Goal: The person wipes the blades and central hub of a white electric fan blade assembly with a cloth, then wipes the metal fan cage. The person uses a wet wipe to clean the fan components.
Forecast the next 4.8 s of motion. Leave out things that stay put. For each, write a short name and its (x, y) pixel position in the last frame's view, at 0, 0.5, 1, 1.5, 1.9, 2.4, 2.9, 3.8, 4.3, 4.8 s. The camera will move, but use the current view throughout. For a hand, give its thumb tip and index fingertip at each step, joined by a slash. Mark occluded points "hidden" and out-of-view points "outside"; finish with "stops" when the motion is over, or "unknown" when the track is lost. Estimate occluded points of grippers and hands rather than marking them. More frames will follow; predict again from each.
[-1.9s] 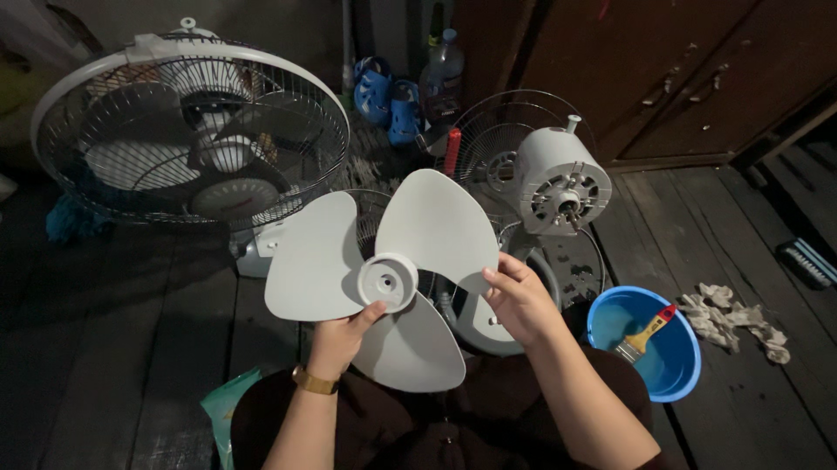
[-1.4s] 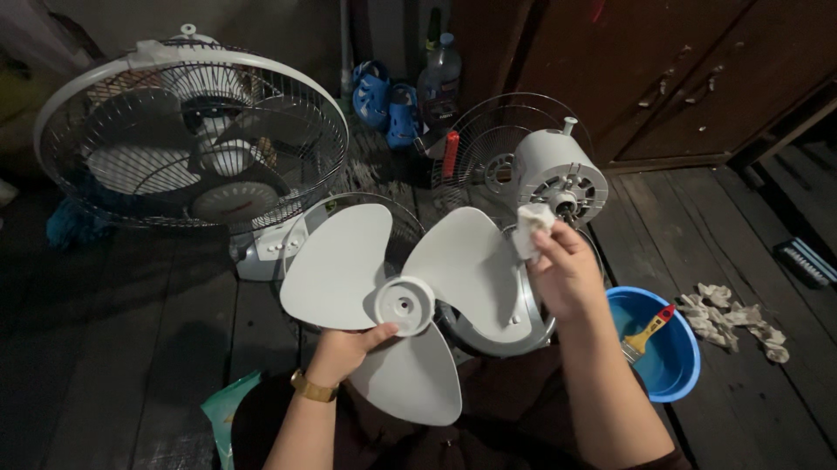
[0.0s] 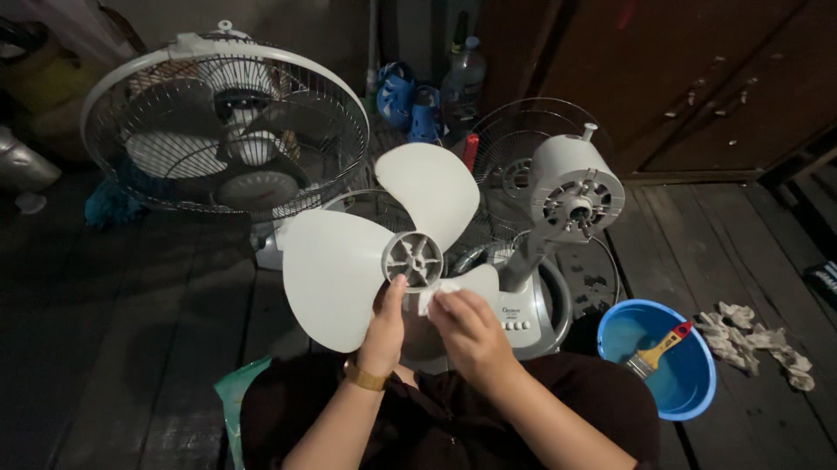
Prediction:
white three-blade fan propeller: (412, 260) (403, 260) (392, 256) (356, 234) (392, 242) (390, 242) (424, 244) (420, 257) (427, 263) (456, 294)
crumpled white wet wipe: (433, 300) (471, 267) (463, 266) (423, 311) (476, 251) (427, 292) (441, 284) (465, 271) (485, 264) (391, 302)
left hand: (399, 280)/(407, 274) (390, 280)/(384, 266) (376, 275)/(372, 261) (342, 255)/(362, 247) (377, 261)/(379, 247) (374, 261)/(386, 252) (415, 266)/(432, 280) (413, 280)/(424, 277) (434, 294)/(419, 265) (435, 320)/(437, 293)
right hand: (443, 322)/(431, 303) (475, 282)/(473, 273) (472, 284)/(463, 272) (438, 323)/(426, 311) (485, 263)/(477, 256) (437, 306)/(433, 295) (424, 317)/(419, 297) (474, 296)/(457, 276) (492, 286)/(481, 269) (411, 327)/(400, 314)

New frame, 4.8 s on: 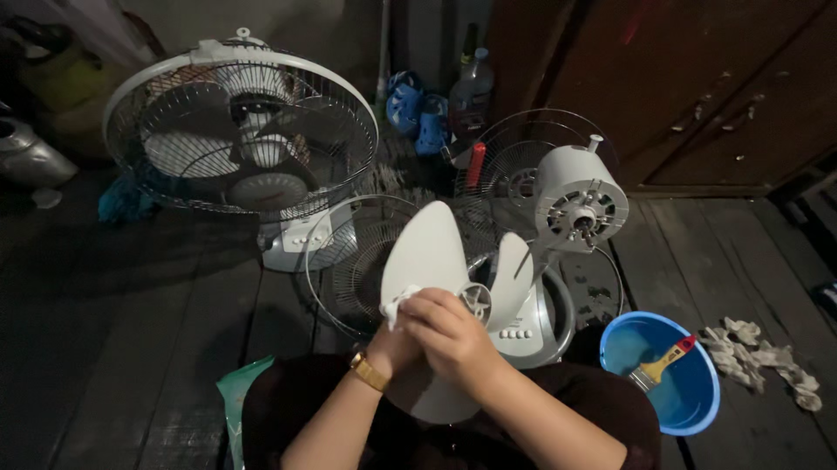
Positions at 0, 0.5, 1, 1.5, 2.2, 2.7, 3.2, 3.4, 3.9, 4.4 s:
white three-blade fan propeller: (460, 300) (461, 306) (449, 300) (430, 317) (446, 306) (432, 318) (434, 312) (435, 310) (415, 282) (416, 278)
crumpled white wet wipe: (398, 304) (395, 307) (382, 305) (410, 243) (400, 307) (394, 273) (428, 233) (436, 225) (429, 234) (402, 253)
left hand: (439, 326)/(441, 299) (448, 332)/(453, 304) (429, 314)/(437, 288) (441, 333)/(431, 307) (423, 337)/(423, 317) (432, 331)/(427, 311) (444, 335)/(433, 312) (445, 337)/(428, 310) (436, 312)/(416, 274) (374, 297)/(401, 281)
right hand: (417, 330)/(407, 316) (422, 343)/(399, 319) (411, 345)/(400, 330) (427, 270)/(407, 249) (426, 344)/(401, 315) (417, 296)/(393, 271) (445, 238)/(424, 233) (452, 232)/(434, 226) (449, 263)/(431, 230) (418, 277)/(399, 248)

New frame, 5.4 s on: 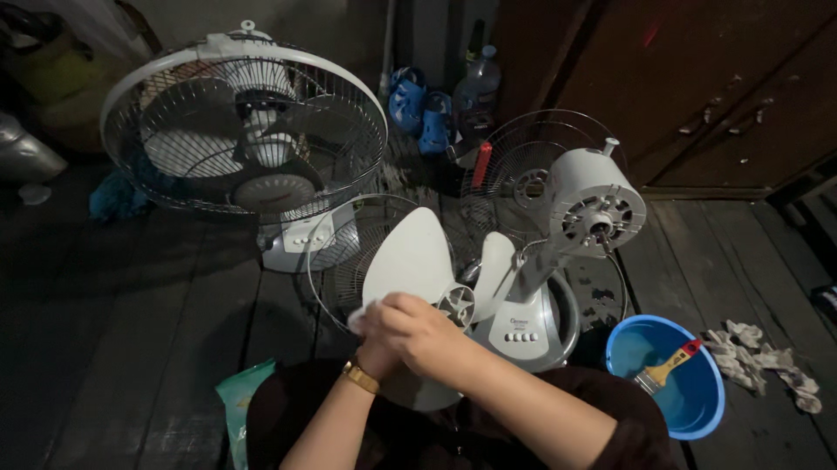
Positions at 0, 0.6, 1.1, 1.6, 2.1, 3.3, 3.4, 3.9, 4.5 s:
white three-blade fan propeller: (447, 303) (445, 320) (451, 298) (435, 254) (455, 224) (448, 242) (445, 238) (429, 218) (445, 223)
crumpled white wet wipe: (361, 317) (437, 228) (383, 238) (404, 228) (475, 177) (505, 143) (517, 142) (536, 150) (496, 232)
left hand: (431, 334)/(424, 292) (444, 345)/(432, 307) (442, 331)/(430, 291) (440, 294)/(416, 250) (453, 253)/(444, 221) (439, 265)/(427, 226) (438, 262)/(423, 227) (432, 246)/(422, 222) (446, 247)/(440, 224)
right hand: (395, 347)/(365, 322) (442, 254)/(423, 230) (408, 272)/(384, 241) (417, 253)/(403, 223) (497, 204)/(475, 171) (520, 160)/(500, 147) (530, 156)/(513, 145) (533, 154)/(527, 153) (498, 221)/(490, 219)

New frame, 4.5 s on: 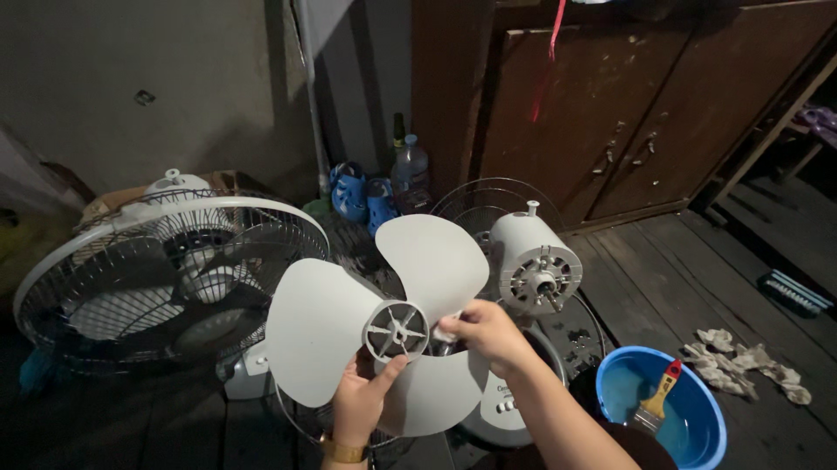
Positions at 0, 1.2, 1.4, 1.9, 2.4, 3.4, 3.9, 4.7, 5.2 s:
white three-blade fan propeller: (395, 333) (426, 371) (437, 390) (426, 386) (438, 367) (433, 387) (433, 373) (435, 391) (400, 371)
crumpled white wet wipe: (447, 328) (461, 338) (476, 309) (514, 290) (365, 364) (399, 281) (327, 395) (374, 288) (396, 302)
left hand: (401, 358)/(390, 334) (421, 402)/(415, 364) (430, 418)/(423, 374) (420, 417)/(410, 372) (429, 412)/(410, 365) (443, 413)/(413, 355) (417, 415)/(405, 372) (440, 416)/(410, 354) (418, 394)/(392, 369)
right hand: (446, 317)/(439, 315) (485, 359)/(462, 339) (482, 352)/(463, 332) (530, 304)/(508, 294) (388, 403)/(365, 378) (416, 303)/(395, 283) (364, 436)/(326, 403) (398, 306)/(378, 287) (408, 323)/(390, 308)

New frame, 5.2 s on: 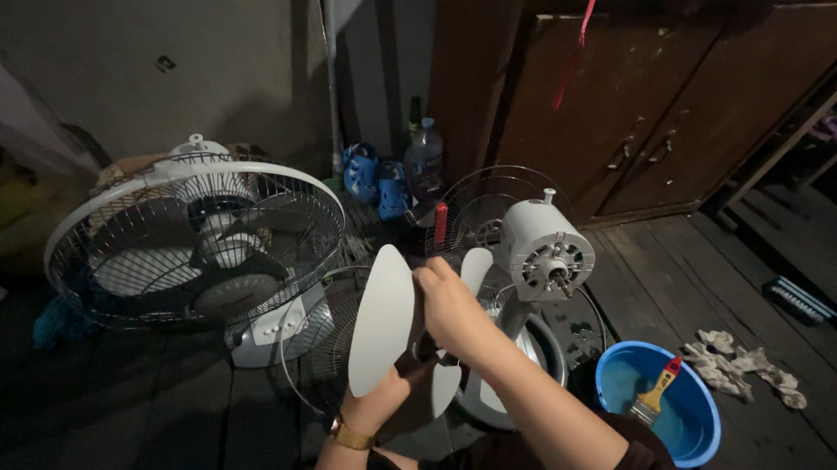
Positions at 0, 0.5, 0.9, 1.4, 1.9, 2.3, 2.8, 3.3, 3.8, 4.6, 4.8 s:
white three-blade fan propeller: (416, 339) (411, 316) (427, 338) (409, 278) (404, 295) (406, 310) (419, 303) (376, 338) (376, 326) (402, 326) (399, 328)
crumpled white wet wipe: (418, 272) (378, 336) (337, 370) (449, 280) (501, 340) (515, 331) (495, 358) (491, 334) (453, 345) (382, 365) (359, 432)
left hand: (432, 362)/(408, 337) (416, 357)/(402, 329) (421, 365)/(410, 328) (390, 311)/(416, 273) (403, 313)/(419, 290) (398, 331)/(414, 310) (319, 362)/(278, 332) (381, 363)/(405, 355) (386, 345)/(407, 349) (413, 377)/(398, 358) (412, 383)/(407, 351)
right hand: (429, 292)/(413, 276) (391, 355)/(379, 335) (377, 408)/(356, 392) (449, 292)/(450, 285) (489, 346)/(495, 331) (506, 340)/(503, 324) (478, 364)/(469, 357) (484, 352)/(484, 322) (411, 398)/(397, 372) (420, 389)/(399, 366) (390, 448)/(362, 419)

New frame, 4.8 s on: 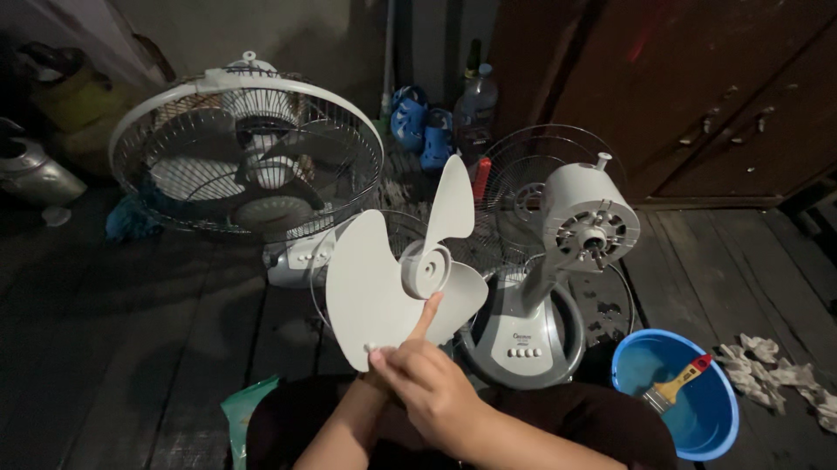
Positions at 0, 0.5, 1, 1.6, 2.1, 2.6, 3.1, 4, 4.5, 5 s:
white three-blade fan propeller: (424, 270) (420, 268) (444, 285) (432, 283) (427, 285) (426, 292) (440, 313) (441, 319) (446, 324) (434, 304)
crumpled white wet wipe: (374, 351) (379, 354) (392, 302) (420, 302) (416, 305) (423, 309) (454, 273) (460, 246) (491, 237) (475, 252)
left hand: (429, 324)/(429, 294) (432, 309)/(428, 291) (436, 331)/(434, 307) (406, 316)/(400, 299) (412, 320)/(402, 303) (436, 329)/(433, 299) (433, 331)/(436, 303) (435, 343)/(432, 312) (439, 351)/(428, 303) (426, 328)/(419, 295)
right hand: (401, 372)/(378, 340) (405, 392)/(391, 367) (402, 359)/(386, 323) (446, 321)/(424, 299) (442, 317)/(423, 302) (448, 330)/(427, 309) (480, 296)/(455, 266) (493, 281)/(462, 247) (515, 262)/(497, 224) (488, 275)/(479, 242)

